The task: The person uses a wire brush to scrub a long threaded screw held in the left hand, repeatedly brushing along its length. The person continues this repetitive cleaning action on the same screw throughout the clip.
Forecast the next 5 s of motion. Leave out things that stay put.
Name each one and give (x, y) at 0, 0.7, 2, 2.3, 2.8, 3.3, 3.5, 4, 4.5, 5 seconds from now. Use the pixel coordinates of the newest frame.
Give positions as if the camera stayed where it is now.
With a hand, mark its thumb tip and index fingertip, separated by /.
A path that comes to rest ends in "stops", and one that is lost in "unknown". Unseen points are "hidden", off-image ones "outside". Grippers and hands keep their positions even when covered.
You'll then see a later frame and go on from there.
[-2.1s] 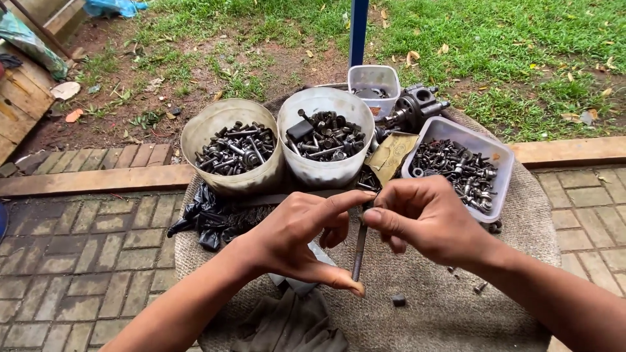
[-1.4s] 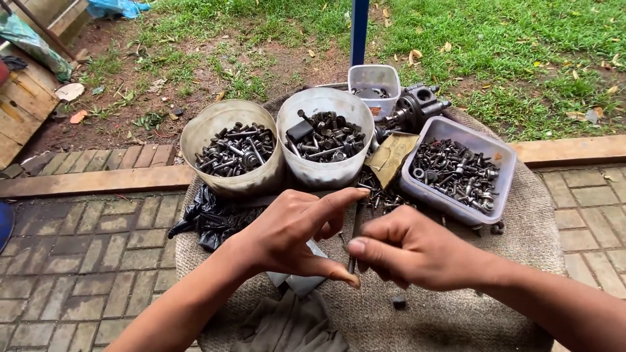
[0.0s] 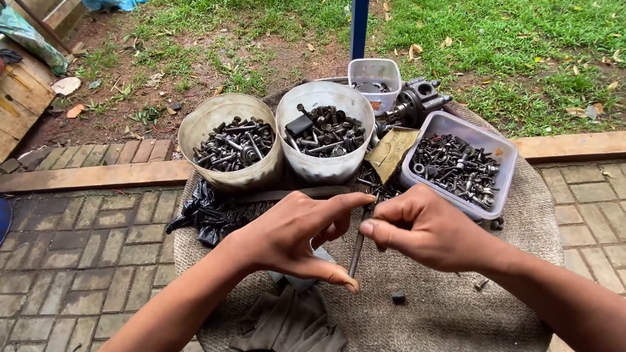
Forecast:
long threaded metal screw: (359, 242) (357, 244) (355, 243) (356, 247) (355, 254) (356, 252) (358, 247) (360, 251) (360, 265) (357, 253)
left hand: (348, 290)/(369, 197) (346, 291)/(371, 199) (331, 296)/(375, 199) (330, 297)/(380, 202) (324, 307)/(383, 212) (322, 305)/(386, 207) (329, 296)/(388, 201) (332, 301)/(392, 208) (325, 315)/(387, 220) (331, 305)/(378, 207)
right hand: (361, 231)/(391, 253) (364, 232)/(411, 239) (368, 229)/(397, 246) (369, 234)/(388, 245) (366, 254)/(372, 257) (374, 248)/(381, 253) (380, 228)/(409, 242) (367, 256)/(368, 251) (360, 280)/(357, 270) (368, 245)/(374, 251)

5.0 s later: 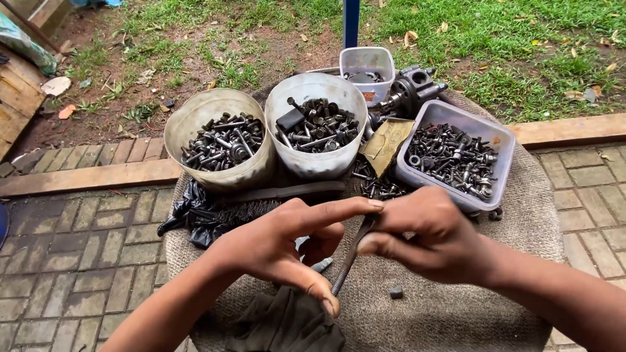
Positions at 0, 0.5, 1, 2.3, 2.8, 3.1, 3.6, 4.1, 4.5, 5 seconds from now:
long threaded metal screw: (351, 254) (349, 235) (348, 239) (343, 249) (342, 251) (341, 251) (339, 257) (339, 254) (339, 260) (343, 255)
left hand: (326, 310)/(372, 206) (348, 277)/(356, 187) (350, 280)/(355, 190) (350, 284)/(344, 215) (346, 296)/(343, 217) (343, 299)/(342, 214) (338, 308)/(343, 217) (336, 310)/(347, 214) (333, 315)/(351, 216) (331, 311)/(360, 206)
right hand: (362, 246)/(369, 251) (355, 212)/(381, 234) (354, 218)/(350, 236) (352, 241)/(377, 248) (344, 261)/(367, 266) (342, 255)/(369, 262) (344, 252)/(373, 260) (352, 245)/(359, 245) (349, 259)/(362, 263) (353, 254)/(356, 257)

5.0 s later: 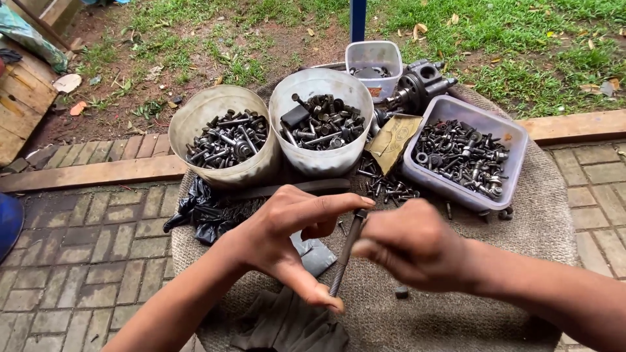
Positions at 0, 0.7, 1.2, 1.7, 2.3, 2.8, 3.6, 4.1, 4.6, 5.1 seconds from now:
long threaded metal screw: (347, 253) (344, 249) (344, 245) (347, 258) (348, 254) (350, 242) (349, 241) (350, 221) (352, 231) (351, 251)
left hand: (335, 310)/(365, 204) (334, 300)/(361, 204) (326, 305)/(369, 200) (324, 321)/(378, 213) (328, 315)/(372, 206) (341, 300)/(367, 193) (347, 292)/(363, 190) (353, 255)/(351, 177) (354, 279)/(361, 183) (342, 312)/(376, 204)
right hand: (357, 252)/(360, 256) (353, 251)/(375, 261) (365, 233)/(380, 241) (358, 262)/(366, 269) (351, 268)/(371, 275) (357, 243)/(385, 253) (356, 234)/(394, 250) (346, 224)/(365, 257) (352, 237)/(371, 264) (356, 250)/(378, 261)

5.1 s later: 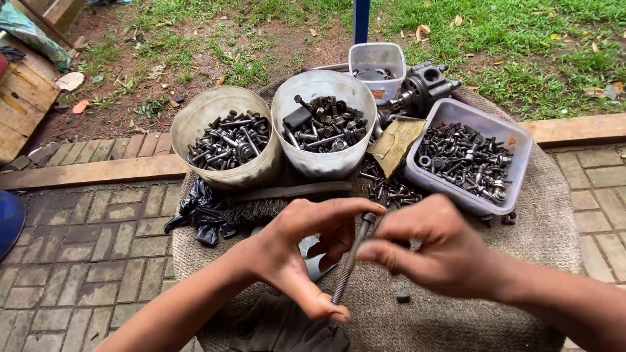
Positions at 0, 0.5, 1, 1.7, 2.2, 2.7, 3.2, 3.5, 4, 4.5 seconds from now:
long threaded metal screw: (352, 257) (352, 259) (354, 255) (349, 255) (352, 254) (351, 251) (353, 245) stops
left hand: (343, 320)/(378, 210) (342, 321)/(379, 212) (346, 313)/(379, 209) (342, 314)/(374, 208) (347, 310)/(372, 204) (348, 306)/(370, 201) (354, 298)/(371, 196) (353, 297)/(370, 196) (351, 299)/(371, 196) (346, 300)/(372, 196)
right hand: (357, 256)/(379, 267) (358, 257)/(367, 258) (363, 245)/(382, 251) (362, 234)/(391, 246) (351, 261)/(359, 256) (352, 249)/(369, 243) (360, 238)/(377, 233) (359, 238)/(381, 235) (353, 253)/(378, 249) (355, 247)/(382, 248)

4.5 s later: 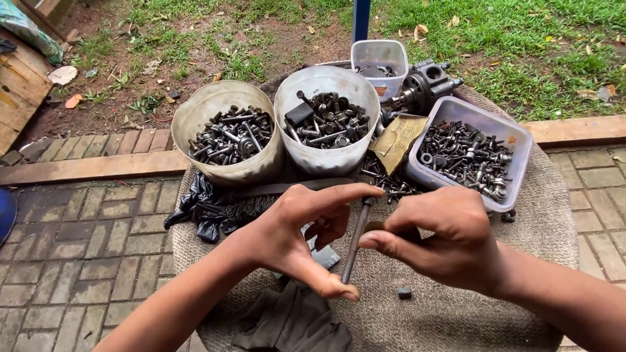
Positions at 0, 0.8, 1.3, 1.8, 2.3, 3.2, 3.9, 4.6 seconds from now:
long threaded metal screw: (356, 241) (359, 231) (362, 234) (357, 241) (361, 240) (365, 244) (367, 250) (369, 258)
small piece of sandpaper: (374, 227) (380, 207) (383, 198) hidden hidden hidden hidden (364, 253)
left hand: (353, 295)/(380, 192) (358, 288)/(378, 180) (356, 292)/(380, 183) (356, 293)/(379, 192) (358, 292)/(379, 188) (358, 296)/(379, 192) (360, 304)/(381, 199) (365, 306)/(385, 206)
right hand: (363, 243)/(389, 244) (369, 222)/(392, 230) (371, 214)/(387, 221) (366, 236)/(375, 254) (366, 240)/(380, 239) (361, 266)/(357, 251) (357, 263)/(358, 267) (375, 236)/(370, 271)

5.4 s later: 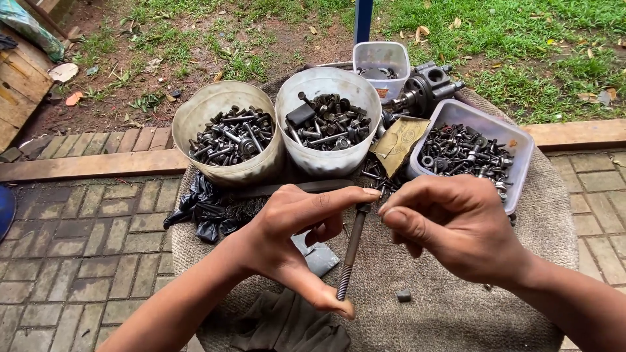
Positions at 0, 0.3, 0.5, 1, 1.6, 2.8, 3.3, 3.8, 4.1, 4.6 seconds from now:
long threaded metal screw: (352, 251) (354, 251) (357, 255) (362, 256) (362, 249) (363, 247) stops
small piece of sandpaper: (373, 233) (377, 225) (379, 220) (381, 222) (381, 212) hidden (375, 225) hidden hidden hidden
left hand: (348, 313)/(370, 194) (348, 310)/(369, 194) (343, 317)/(379, 201) (352, 320)/(380, 201) (354, 313)/(380, 195) (357, 309)/(383, 194) stops
right hand: (391, 221)/(386, 220) (380, 236)/(375, 224) (384, 232)/(394, 218) (383, 228)/(388, 223) (384, 219)/(390, 212) (383, 222)/(386, 213) (379, 238)/(384, 228) (382, 224)/(385, 218) (386, 222)/(401, 212) (387, 226)/(393, 215)

